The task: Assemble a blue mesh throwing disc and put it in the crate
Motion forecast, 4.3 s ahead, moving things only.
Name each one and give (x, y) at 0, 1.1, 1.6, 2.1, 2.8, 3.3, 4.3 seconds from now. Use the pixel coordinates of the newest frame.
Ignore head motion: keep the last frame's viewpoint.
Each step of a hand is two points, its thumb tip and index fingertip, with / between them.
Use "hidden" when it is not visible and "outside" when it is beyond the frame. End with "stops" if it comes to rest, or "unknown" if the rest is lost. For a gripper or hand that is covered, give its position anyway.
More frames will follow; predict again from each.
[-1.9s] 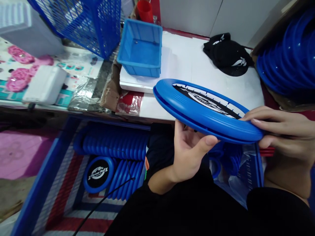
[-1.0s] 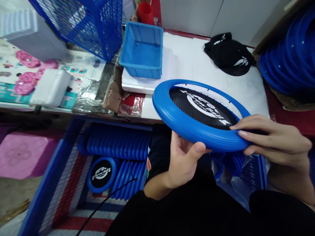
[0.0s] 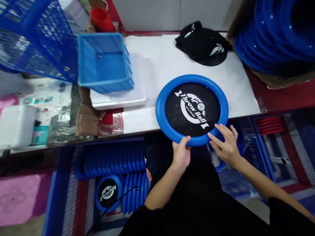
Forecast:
blue mesh throwing disc: (192, 109) (187, 115) (187, 126) (197, 135) (194, 149) (193, 148) (201, 143)
left hand: (191, 135)/(183, 138) (180, 140)/(170, 133) (175, 147)/(166, 137) (170, 150)/(162, 144) (172, 151)/(184, 144) (173, 150)/(185, 145) (190, 157)/(196, 136)
right hand: (211, 140)/(205, 135) (215, 128)/(214, 125) (218, 127)/(214, 124) (247, 136)/(251, 115) (202, 154)/(196, 144) (201, 149)/(196, 144) (221, 144)/(212, 136)

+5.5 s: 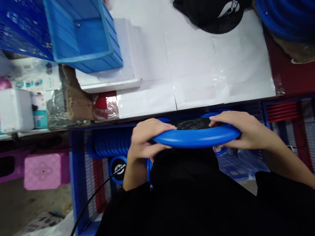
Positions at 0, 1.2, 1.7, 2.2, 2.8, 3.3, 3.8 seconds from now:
blue mesh throwing disc: (195, 135) (189, 131) (186, 137) (190, 136) (183, 138) (186, 139) (188, 139)
left hand: (175, 147)/(176, 128) (177, 140)/(172, 126) (173, 151)/(171, 129) (182, 145)/(185, 131) (155, 152)/(154, 134) (174, 152)/(175, 132) (180, 153)/(184, 134)
right hand: (216, 140)/(205, 121) (199, 140)/(192, 118) (199, 145)/(193, 128) (198, 141)/(191, 131) (205, 140)/(197, 128) (201, 147)/(192, 131) (200, 148)/(191, 130)

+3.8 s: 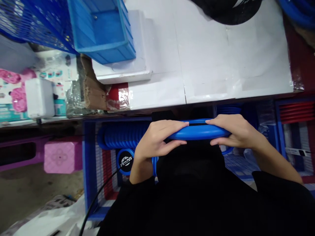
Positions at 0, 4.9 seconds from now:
blue mesh throwing disc: (197, 131) (93, 173)
left hand: (189, 144)/(194, 125) (129, 166)/(121, 164)
right hand: (208, 141)/(200, 122) (86, 166)/(96, 157)

